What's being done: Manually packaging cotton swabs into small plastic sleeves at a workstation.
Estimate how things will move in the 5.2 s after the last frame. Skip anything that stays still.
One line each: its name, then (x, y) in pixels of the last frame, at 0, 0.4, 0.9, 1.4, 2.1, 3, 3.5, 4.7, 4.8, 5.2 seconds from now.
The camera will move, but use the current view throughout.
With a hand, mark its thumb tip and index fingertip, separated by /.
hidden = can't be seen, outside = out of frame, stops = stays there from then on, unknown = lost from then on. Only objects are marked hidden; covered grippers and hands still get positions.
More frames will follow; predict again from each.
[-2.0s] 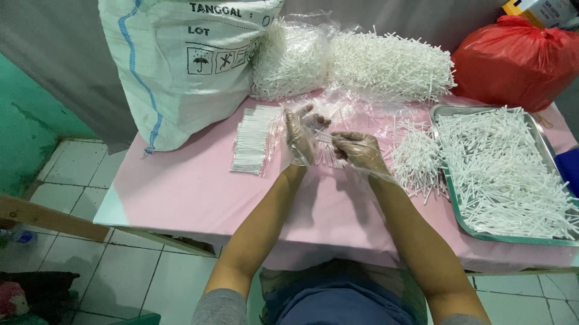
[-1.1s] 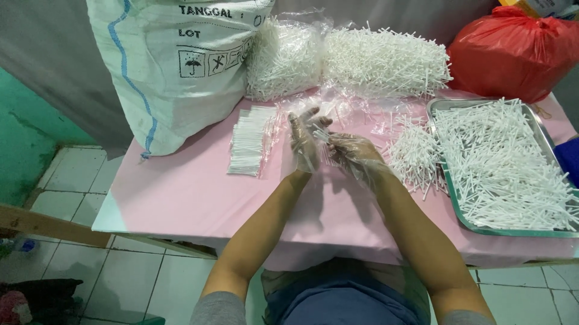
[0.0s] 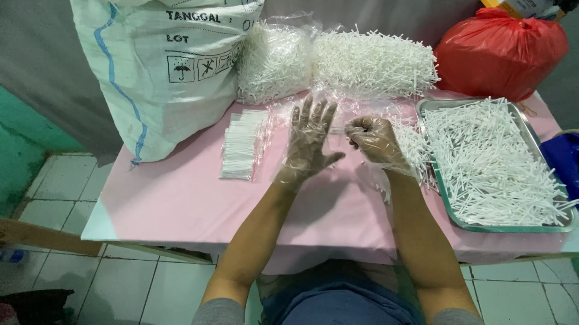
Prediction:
small clear plastic sleeve: hidden (321, 123) (325, 134) (326, 134) (312, 122) (313, 125) (319, 125) (325, 133) stops
few white cotton swabs: hidden hidden hidden hidden (326, 156) (335, 145) (338, 123) (332, 128) (330, 129) hidden
left hand: (344, 152)/(333, 105) (338, 153)/(334, 113) (345, 155)/(334, 114) (344, 150)/(328, 111) (328, 135)/(307, 103) (328, 135)/(311, 106) (328, 137)/(314, 105) (339, 140)/(321, 117) (339, 142)/(323, 117) (341, 145)/(329, 118)
right hand: (349, 125)/(349, 123) (345, 127)/(346, 125) (343, 132)/(345, 120) (343, 123)/(344, 120) (325, 148)/(333, 148) (337, 148)/(335, 149) (344, 118)/(339, 122) (339, 122)/(337, 120) (335, 125)/(333, 123) (332, 130)/(333, 129)

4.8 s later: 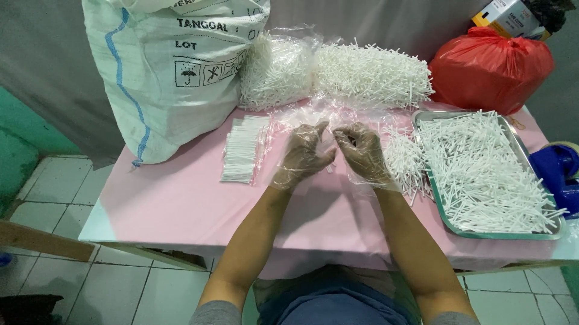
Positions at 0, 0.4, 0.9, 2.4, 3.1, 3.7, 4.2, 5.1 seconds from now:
small clear plastic sleeve: (324, 140) (325, 138) (327, 143) (310, 139) (321, 139) (312, 128) (312, 129) (319, 135)
few white cotton swabs: hidden hidden hidden hidden hidden (319, 159) (324, 155) (336, 130)
left hand: (337, 148)/(322, 125) (339, 152)/(328, 126) (338, 145)/(332, 138) (320, 144)/(318, 141) (332, 143)/(322, 132) (324, 137)/(307, 118) (329, 134)/(306, 120) (334, 143)/(311, 118)
right hand: (334, 132)/(332, 130) (331, 136)/(332, 136) (341, 128)/(343, 123) (323, 158)/(328, 148) (330, 137)/(330, 135) (328, 161)/(333, 158) (319, 172)/(313, 161) (347, 132)/(345, 131)

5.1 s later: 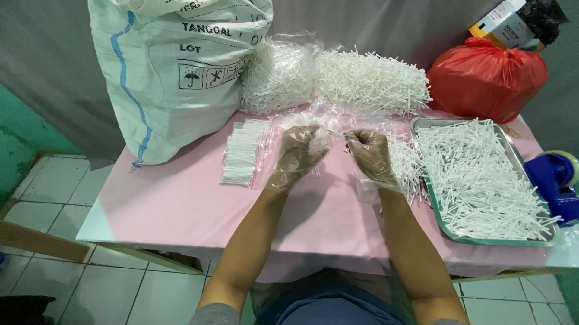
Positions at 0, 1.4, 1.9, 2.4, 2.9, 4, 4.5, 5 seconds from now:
small clear plastic sleeve: (319, 140) (308, 133) (311, 133) (312, 136) (318, 143) (311, 139) (314, 139) (326, 147)
few white cotton swabs: (317, 170) (317, 170) (328, 160) (338, 141) (334, 136) hidden hidden hidden
single white cotton swab: hidden hidden (328, 162) (328, 162) (328, 162) (324, 162) (348, 143) (340, 139)
left hand: (334, 148)/(312, 123) (319, 133)/(305, 127) (321, 137)/(304, 123) (322, 143)/(306, 127) (327, 149)/(313, 134) (328, 145)/(317, 130) (325, 146)/(311, 129) (333, 156)/(326, 137)
right hand: (347, 137)/(345, 136) (304, 175)/(319, 171) (320, 165)/(329, 166) (340, 148)/(337, 147) (340, 140)/(337, 139) (328, 169)/(335, 169) (347, 141)/(348, 143) (342, 135)/(341, 134)

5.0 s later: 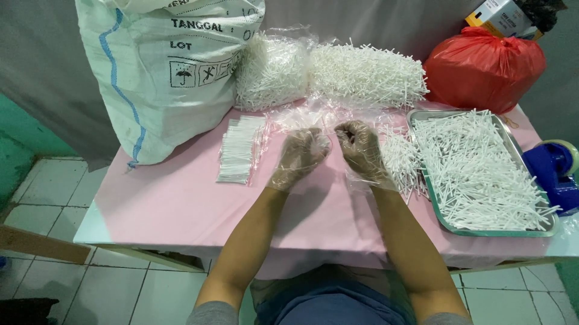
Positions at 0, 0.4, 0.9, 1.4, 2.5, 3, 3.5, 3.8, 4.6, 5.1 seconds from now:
small clear plastic sleeve: (321, 143) (326, 146) (320, 142) (323, 139) (322, 136) (327, 132) (324, 138) (325, 145) (325, 149) (323, 151)
left hand: (329, 152)/(321, 132) (334, 153)/(327, 138) (337, 148)/(328, 138) (336, 145)/(329, 141) (338, 134)/(332, 132) (332, 134)/(328, 131) (328, 138)/(329, 136) (332, 141)/(331, 137) (335, 141)/(335, 137) (326, 150)/(327, 147)
right hand: (336, 130)/(336, 129) (334, 130)/(334, 123) (324, 136)/(336, 116) (328, 135)/(335, 121) (328, 138)/(330, 134) (328, 138)/(327, 134) (332, 137)/(344, 111) (328, 140)/(332, 126) (333, 140)/(329, 129) (335, 146)/(328, 135)

